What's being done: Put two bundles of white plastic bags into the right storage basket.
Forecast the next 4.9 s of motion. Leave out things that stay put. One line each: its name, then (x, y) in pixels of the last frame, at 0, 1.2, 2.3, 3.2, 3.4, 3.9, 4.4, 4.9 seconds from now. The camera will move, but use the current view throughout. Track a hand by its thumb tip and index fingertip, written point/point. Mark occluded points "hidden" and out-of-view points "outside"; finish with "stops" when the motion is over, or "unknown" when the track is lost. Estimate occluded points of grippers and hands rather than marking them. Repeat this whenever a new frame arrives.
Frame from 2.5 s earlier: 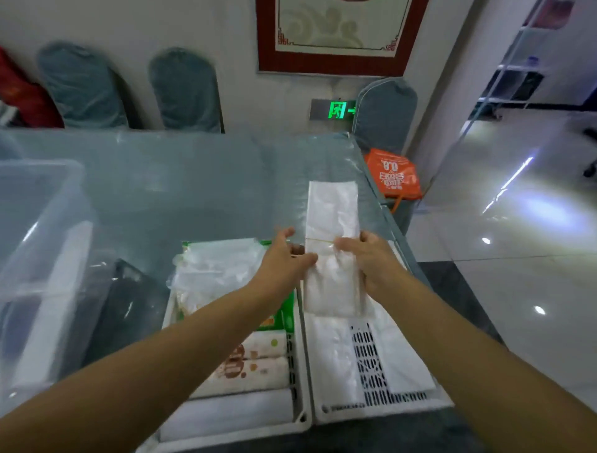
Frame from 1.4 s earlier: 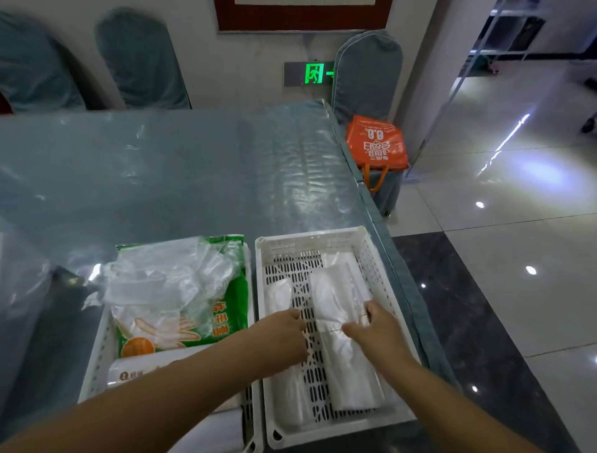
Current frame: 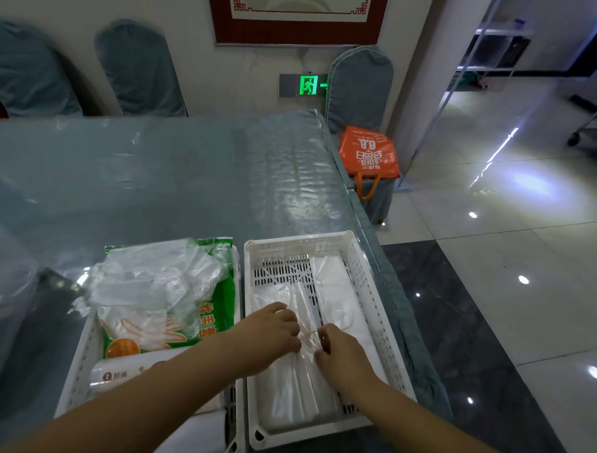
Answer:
left hand: (283, 340)/(300, 341) (285, 345)/(297, 291) outside outside outside outside outside outside
right hand: (316, 349)/(312, 338) (306, 341)/(316, 335) (68, 282)/(75, 288) outside outside outside outside outside

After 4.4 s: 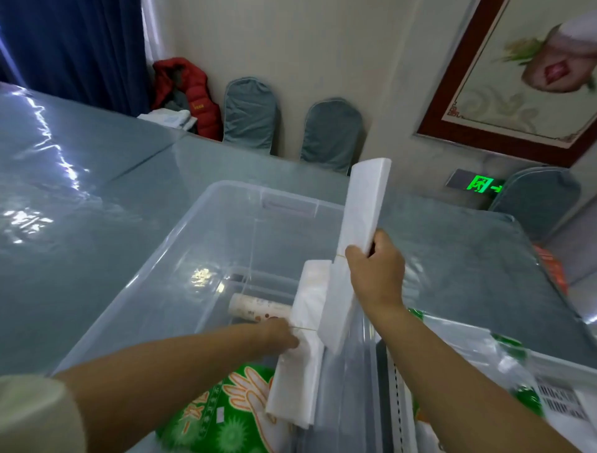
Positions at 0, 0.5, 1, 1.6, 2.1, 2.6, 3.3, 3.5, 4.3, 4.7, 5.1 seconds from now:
bundle of white plastic bags: (354, 254) (349, 258) (351, 253) (535, 241) outside outside outside outside outside outside outside
bundle of white plastic bags: (303, 336) (287, 318) (299, 240) (435, 279) outside outside outside outside outside outside outside
left hand: (296, 342)/(288, 336) (294, 309)/(293, 306) (298, 246)/(295, 233) (440, 269)/(443, 251) outside outside outside outside outside outside outside
right hand: (354, 249)/(363, 255) (348, 249)/(355, 255) (352, 240)/(355, 251) (490, 241)/(449, 251) outside outside outside outside outside outside outside

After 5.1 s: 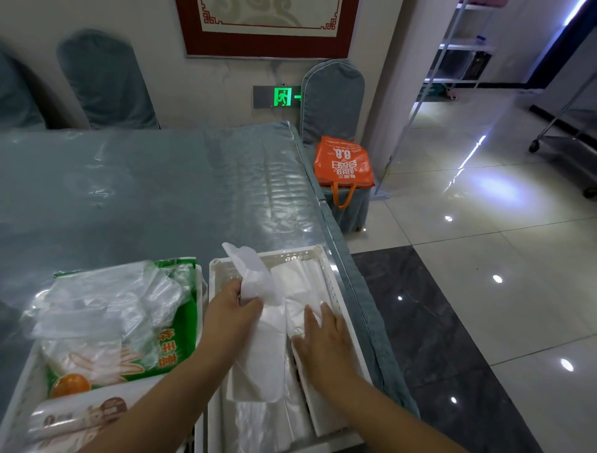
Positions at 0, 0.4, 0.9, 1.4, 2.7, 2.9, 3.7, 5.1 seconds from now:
bundle of translucent plastic bags: (263, 411) (263, 411) (263, 411) (263, 411) (253, 361) (246, 361) stops
bundle of white plastic bags: (308, 336) (284, 335) stops
bundle of white plastic bags: (304, 332) (286, 333) stops
loose folded white plastic bag: (258, 324) (324, 333) (329, 336) (323, 337) (309, 320) stops
pile of clear disposable gloves: (104, 306) (104, 306) (104, 306) (104, 306) (104, 306) (104, 306) (113, 301) (101, 342)
left hand: (256, 301)/(259, 290) (320, 323)/(316, 324) (321, 363)/(327, 362) (291, 360)/(307, 351) (245, 314)/(248, 298) (241, 302)/(252, 276) (120, 354)/(120, 309) (50, 380)/(27, 326)
right hand: (296, 333)/(307, 302) (372, 303)/(367, 291) (322, 330)/(324, 312) (309, 340)/(311, 308) (290, 340)/(294, 303) (291, 341)/(292, 303) (168, 310)/(163, 287) (123, 326)/(141, 285)

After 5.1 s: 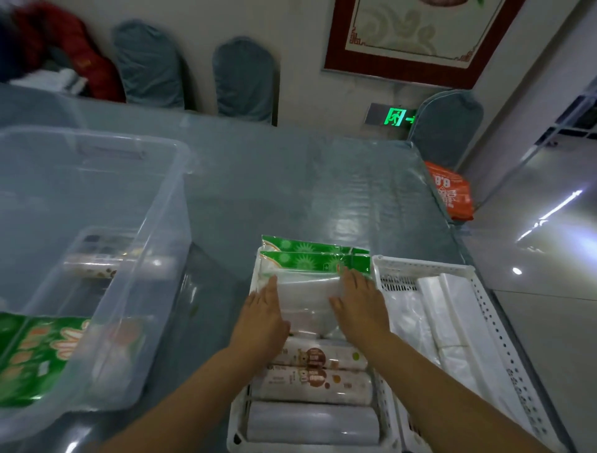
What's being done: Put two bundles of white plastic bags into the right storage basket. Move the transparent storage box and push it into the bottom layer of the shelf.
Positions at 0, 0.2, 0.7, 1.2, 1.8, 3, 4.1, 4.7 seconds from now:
pile of clear disposable gloves: (308, 301) (301, 298) (251, 325) (251, 325) hidden hidden hidden hidden
transparent storage box: (79, 276) (79, 276) (79, 276) (135, 261) (223, 226) outside outside outside
left hand: (285, 319)/(271, 273) (276, 296)/(266, 259) (34, 223)/(42, 194) outside outside outside outside outside
right hand: (331, 293)/(345, 263) (326, 272)/(332, 248) (171, 233)/(165, 218) (108, 256)/(128, 243) (198, 318)/(216, 298) unknown

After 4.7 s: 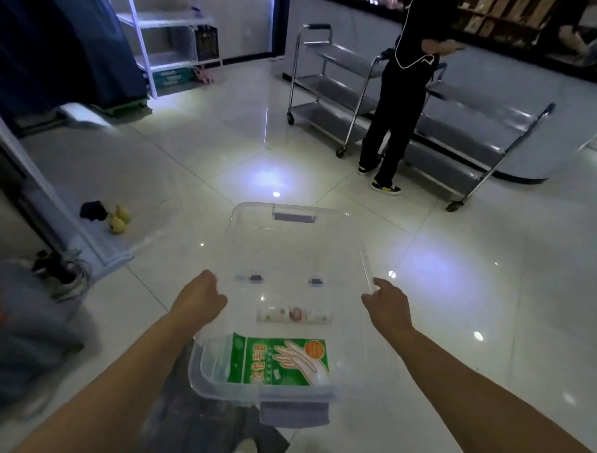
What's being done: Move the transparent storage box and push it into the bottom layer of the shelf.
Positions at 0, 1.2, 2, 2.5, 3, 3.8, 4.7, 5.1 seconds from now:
transparent storage box: (291, 308) (245, 92) (220, 46) (201, 27) (197, 20) (177, 21) (168, 39) (167, 41)
left hand: (220, 294)/(215, 287) (212, 92)/(207, 91) (194, 49)/(191, 46) (180, 30)/(177, 28) (180, 20)/(176, 20) (161, 21)/(160, 20) (154, 38)/(153, 38) (154, 39)/(151, 40)
right hand: (366, 296)/(373, 280) (278, 89)/(280, 89) (244, 48)/(244, 48) (222, 27)/(223, 27) (216, 20)/(218, 20) (192, 20)/(192, 21) (178, 38)/(178, 38) (178, 31)/(178, 30)

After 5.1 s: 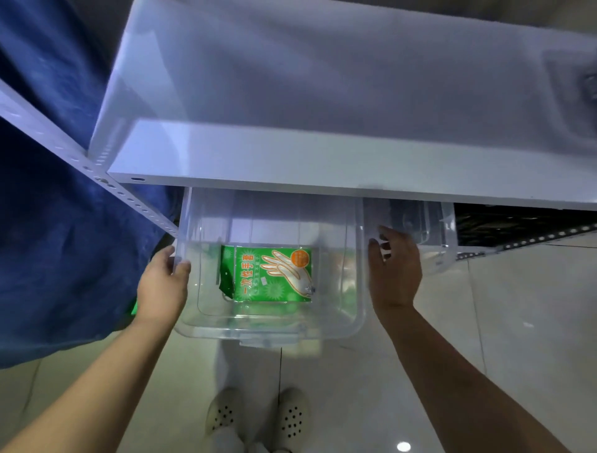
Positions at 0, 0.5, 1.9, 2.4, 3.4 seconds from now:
transparent storage box: (271, 262) (268, 261) (227, 270) (263, 265) (271, 215)
transparent box lid: (424, 232) (407, 234) (287, 258) (280, 258) (273, 215)
left hand: (184, 260)/(177, 246) (180, 317)/(179, 310) (161, 316)/(163, 332) (178, 325)/(177, 330) (208, 220)/(203, 219)
right hand: (372, 239)/(379, 227) (444, 242)/(433, 255) (166, 335)/(177, 312) (351, 325)/(369, 325) (338, 228)/(348, 231)

